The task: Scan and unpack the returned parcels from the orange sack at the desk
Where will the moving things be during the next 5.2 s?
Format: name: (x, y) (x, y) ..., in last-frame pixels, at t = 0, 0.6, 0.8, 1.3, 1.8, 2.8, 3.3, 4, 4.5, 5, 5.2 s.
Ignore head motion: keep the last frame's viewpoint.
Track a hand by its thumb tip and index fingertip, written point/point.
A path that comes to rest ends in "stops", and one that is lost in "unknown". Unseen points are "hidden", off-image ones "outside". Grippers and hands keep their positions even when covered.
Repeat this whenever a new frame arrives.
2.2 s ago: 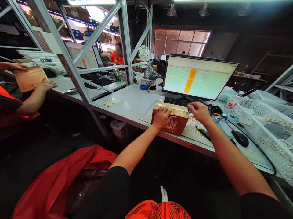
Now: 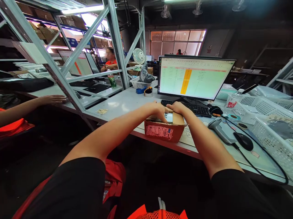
taped brown cardboard box: (165, 127) (165, 126) (165, 126) (164, 127) (179, 118) hidden hidden hidden hidden hidden hidden
white product box: (168, 117) (168, 118) (168, 118) (167, 117) (164, 115) (158, 109) (161, 112) (166, 114) (162, 115) stops
gray barcode scanner: (222, 131) (222, 131) (222, 131) (222, 131) (222, 131) (222, 131) (222, 131) (218, 130) (214, 124) (204, 123) (208, 125)
left hand: (163, 124)/(168, 116) (165, 126)/(164, 115) (165, 124)/(163, 114) (167, 125)/(164, 115) (162, 118)/(162, 111) (155, 118)/(149, 117) unknown
right hand: (166, 105)/(172, 109) (166, 105)/(171, 109) (166, 105)/(171, 108) (165, 105)/(170, 110) (205, 139)/(193, 120) unknown

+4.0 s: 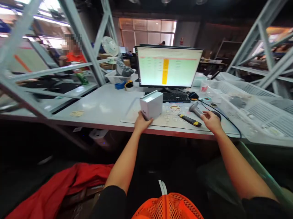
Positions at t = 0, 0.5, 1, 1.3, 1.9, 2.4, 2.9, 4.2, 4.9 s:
gray barcode scanner: (197, 111) (194, 107) (186, 107) (189, 107) (189, 106) (199, 108) stops
left hand: (153, 118)/(143, 111) (151, 115)/(142, 113) (151, 116)/(142, 114) (151, 116)/(142, 114) (152, 116)/(142, 114) (152, 117)/(142, 113) (152, 117)/(143, 114) (150, 115)/(148, 115) (149, 116)/(147, 117)
right hand: (201, 115)/(202, 112) (192, 112)/(195, 111) (186, 112)/(187, 110) (187, 113)/(188, 112) (188, 110)/(190, 109) (185, 103)/(188, 100) (174, 105)/(177, 100) unknown

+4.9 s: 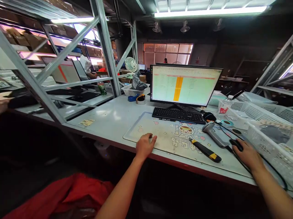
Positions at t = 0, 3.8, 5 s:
gray barcode scanner: (215, 134) hidden (208, 132)
taped brown cardboard box: hidden outside (154, 122)
left hand: (153, 136)/(151, 136) outside (143, 126)/(140, 131)

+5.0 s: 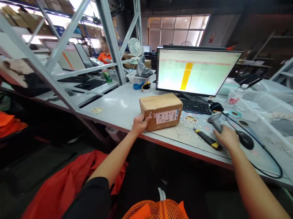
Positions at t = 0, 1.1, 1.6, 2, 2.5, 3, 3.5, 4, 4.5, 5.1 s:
black and yellow utility knife: (207, 139) (207, 139) (207, 139) (207, 139) (207, 139) (198, 130) (186, 109) (193, 111) (177, 122) (165, 132)
gray barcode scanner: (216, 123) (217, 121) (222, 128) stops
taped brown cardboard box: (161, 112) (163, 111) (160, 112) (160, 112) (162, 113) (162, 112) (162, 112) (161, 111) (146, 115) (147, 115)
left hand: (150, 115)/(148, 119) (153, 120)/(150, 122) (150, 121)/(148, 120) (150, 121)/(148, 121) (150, 121)/(148, 121) (151, 122)/(149, 120) (150, 122)/(150, 121) (151, 122)/(149, 122) (127, 104)/(126, 99) (130, 101)/(136, 99)
right hand: (214, 129)/(222, 125) (214, 126)/(219, 126) (199, 111)/(204, 110) (193, 106)/(197, 110) (190, 109)/(195, 107) (199, 130)/(198, 130) (179, 99)/(182, 104) (183, 100)/(185, 106) (167, 109)/(171, 113) (158, 114)/(160, 118)

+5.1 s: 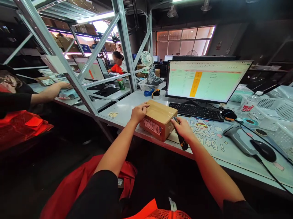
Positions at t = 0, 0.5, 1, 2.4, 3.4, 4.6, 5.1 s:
black and yellow utility knife: (180, 136) (188, 144) (210, 154) (197, 148) (201, 126) hidden hidden
taped brown cardboard box: (158, 120) (156, 119) (175, 132) (172, 126) (171, 126) (172, 125) (174, 126)
left hand: (144, 108)/(149, 106) (151, 114)/(148, 109) (185, 130)/(189, 120) (177, 129)/(173, 121) (178, 128)/(174, 123) (178, 127)/(174, 124) (172, 108)/(163, 113)
right hand: (170, 120)/(172, 124) (180, 128)/(183, 133) (202, 136)/(204, 141) (196, 132)/(199, 140) (203, 124)/(206, 127) (178, 104)/(182, 105) (178, 105)/(182, 108)

